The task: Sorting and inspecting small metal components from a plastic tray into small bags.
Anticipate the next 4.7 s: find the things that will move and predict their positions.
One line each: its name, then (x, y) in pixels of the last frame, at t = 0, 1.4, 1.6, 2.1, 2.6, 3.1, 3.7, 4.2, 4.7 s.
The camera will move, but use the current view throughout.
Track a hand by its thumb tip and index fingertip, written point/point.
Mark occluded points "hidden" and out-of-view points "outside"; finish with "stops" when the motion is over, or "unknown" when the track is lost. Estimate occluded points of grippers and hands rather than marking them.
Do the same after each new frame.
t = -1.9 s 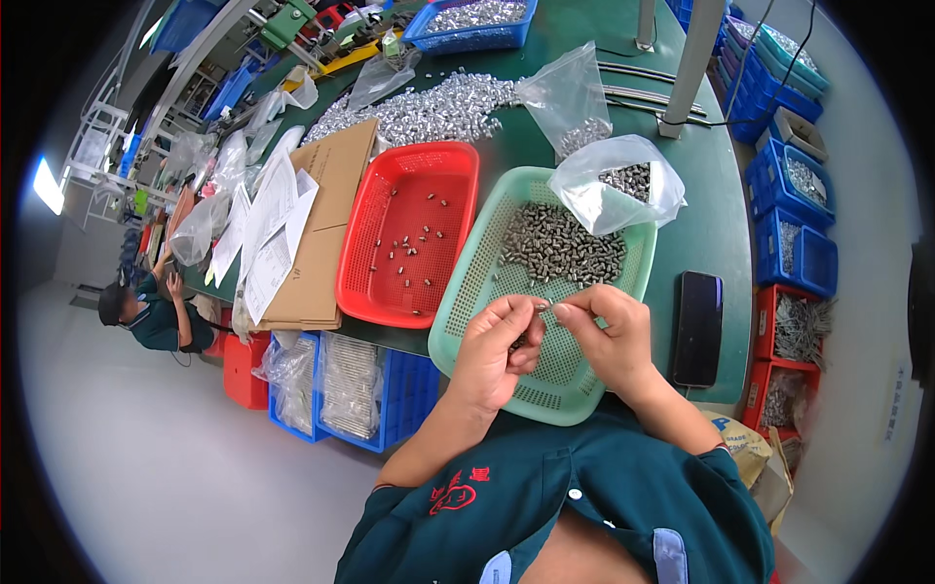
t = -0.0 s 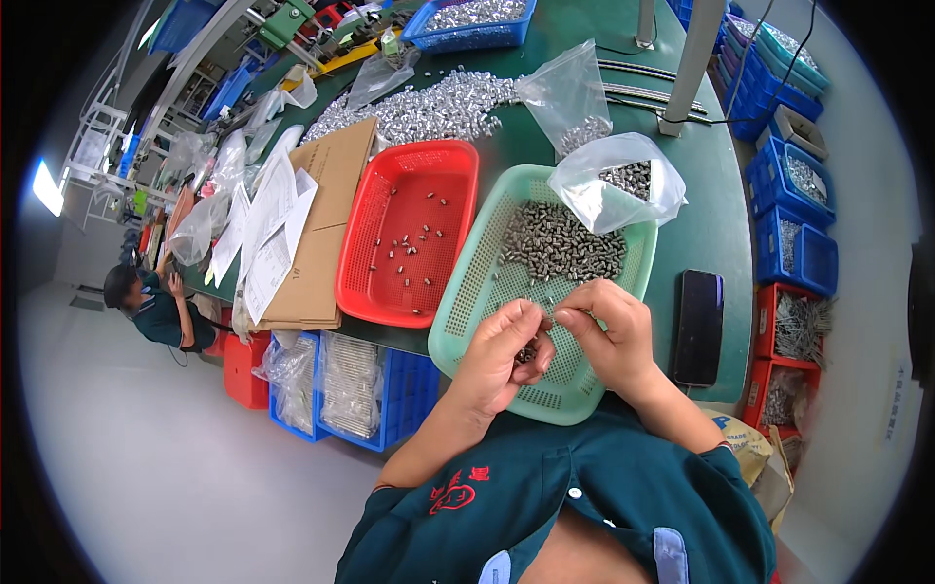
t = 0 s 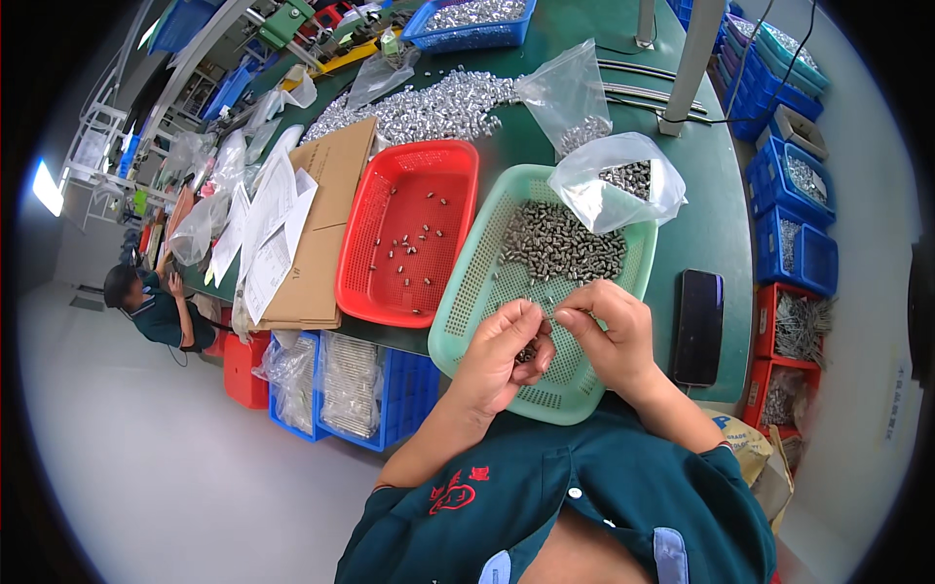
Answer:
handful of small metal parts: (526, 350) (520, 336) (521, 338) (524, 344) (517, 334) (517, 347) (523, 348) (522, 342) (521, 337)
left hand: (532, 309)/(543, 323) (523, 307)/(533, 303) (523, 308)/(534, 307) (531, 307)/(540, 303) (518, 314)/(524, 302) (505, 299)/(539, 300) (511, 301)/(538, 310) (520, 307)/(539, 305) (520, 309)/(529, 302)
right hand: (560, 314)/(570, 310) (576, 298)/(580, 305) (569, 300)/(574, 305) (554, 316)/(558, 314) (577, 290)/(591, 295) (559, 317)/(568, 316) (560, 315)/(570, 315) (568, 309)/(576, 307) (568, 308)/(577, 306)

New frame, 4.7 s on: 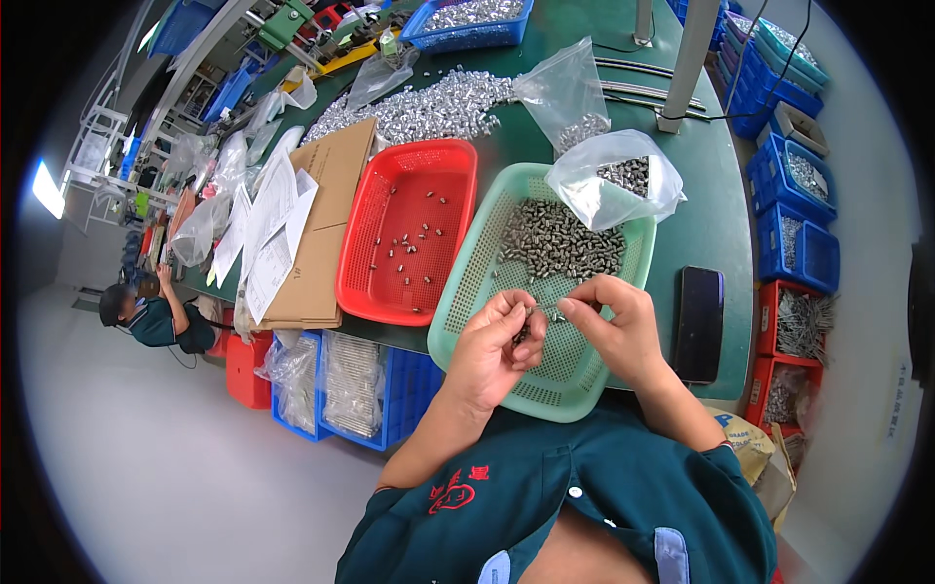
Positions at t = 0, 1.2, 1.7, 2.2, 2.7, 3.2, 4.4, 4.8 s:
left hand: (520, 306)/(529, 299) (521, 301)/(527, 285) (516, 300)/(531, 297) (520, 299)/(536, 300) (521, 297)/(545, 302) (494, 291)/(515, 304) (530, 308)/(546, 308) (528, 297)/(534, 314)
right hand: (567, 305)/(576, 303) (577, 291)/(589, 297) (563, 308)/(574, 311) (556, 318)/(567, 316) (550, 318)/(560, 317) (577, 287)/(594, 292) (555, 318)/(566, 316) (558, 303)/(566, 307)

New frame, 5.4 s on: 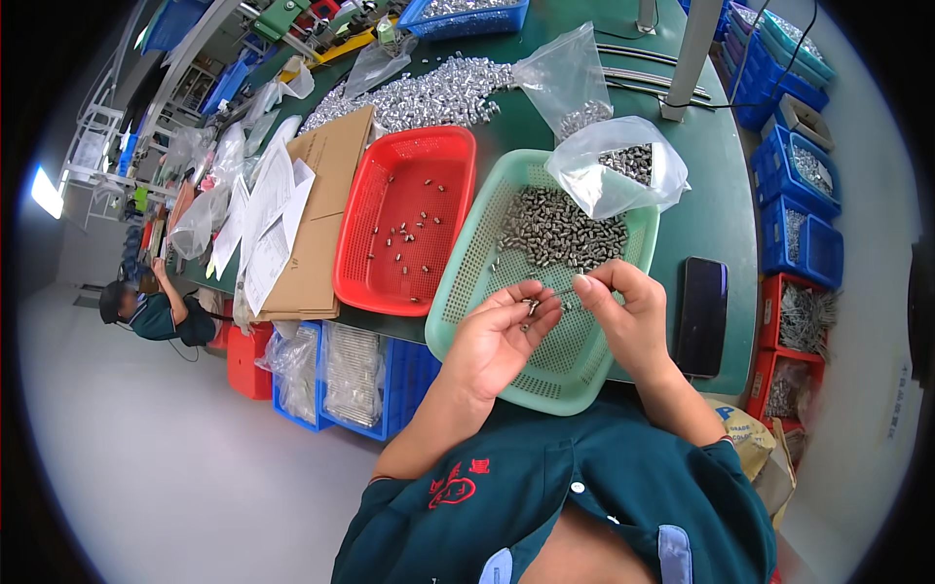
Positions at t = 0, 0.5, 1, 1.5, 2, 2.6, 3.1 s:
right hand: (579, 281)/(587, 288) (570, 293)/(580, 299) (569, 287)/(578, 292) (566, 296)/(579, 297) (554, 310)/(569, 314) (588, 273)/(597, 284) (570, 291)/(581, 300)

